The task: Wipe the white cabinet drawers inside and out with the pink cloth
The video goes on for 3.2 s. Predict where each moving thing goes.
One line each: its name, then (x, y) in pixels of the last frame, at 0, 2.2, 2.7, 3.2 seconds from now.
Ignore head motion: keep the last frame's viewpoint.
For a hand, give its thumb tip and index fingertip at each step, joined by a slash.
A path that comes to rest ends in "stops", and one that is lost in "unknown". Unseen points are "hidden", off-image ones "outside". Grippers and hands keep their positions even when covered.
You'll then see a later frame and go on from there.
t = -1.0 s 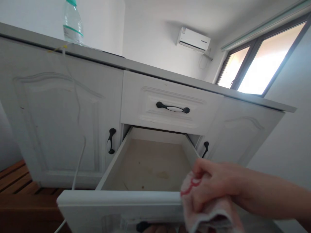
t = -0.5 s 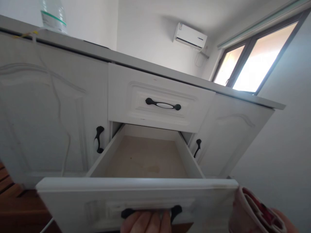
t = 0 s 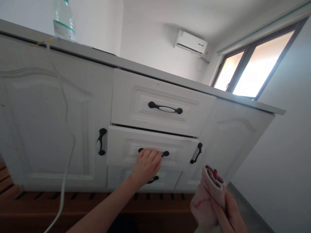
pink cloth: hidden (140, 146) (106, 147) (144, 163)

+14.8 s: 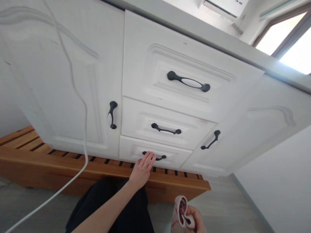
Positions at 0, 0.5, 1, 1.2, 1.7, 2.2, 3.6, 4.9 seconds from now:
pink cloth: hidden (123, 144) (154, 150) (179, 155) (143, 147) (122, 151) (123, 155) (109, 155)
left hand: (148, 167)/(155, 156) (134, 183)/(137, 169) (124, 187)/(126, 179) stops

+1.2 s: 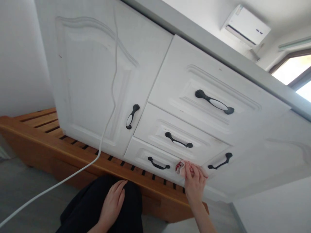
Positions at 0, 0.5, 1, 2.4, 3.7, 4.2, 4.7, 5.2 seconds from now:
pink cloth: (184, 169) (150, 153) (130, 153) (129, 157) (117, 153) (142, 172) (180, 171) (166, 183)
right hand: (189, 174)/(186, 163) (153, 156)/(151, 147) (127, 158)/(123, 152) (128, 160)/(125, 155) (118, 157)/(115, 153) (145, 174)/(142, 172) (181, 174)/(175, 170) (172, 188)/(169, 179)

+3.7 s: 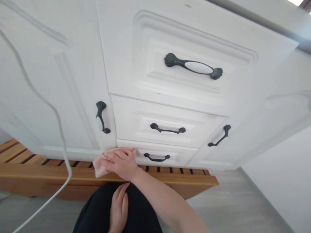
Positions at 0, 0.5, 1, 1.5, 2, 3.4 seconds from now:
pink cloth: (107, 162) (144, 171) (182, 157) (172, 172) outside (191, 215)
left hand: (126, 195)/(129, 185) (126, 194)/(129, 185) (127, 196)/(129, 186) (126, 196)/(128, 185) (144, 206)/(142, 190) outside/(191, 227)
right hand: (109, 166)/(105, 162) (147, 171)/(143, 171) (183, 160)/(176, 158) (178, 175)/(173, 167) (205, 224)/(192, 217) (202, 224)/(188, 217)

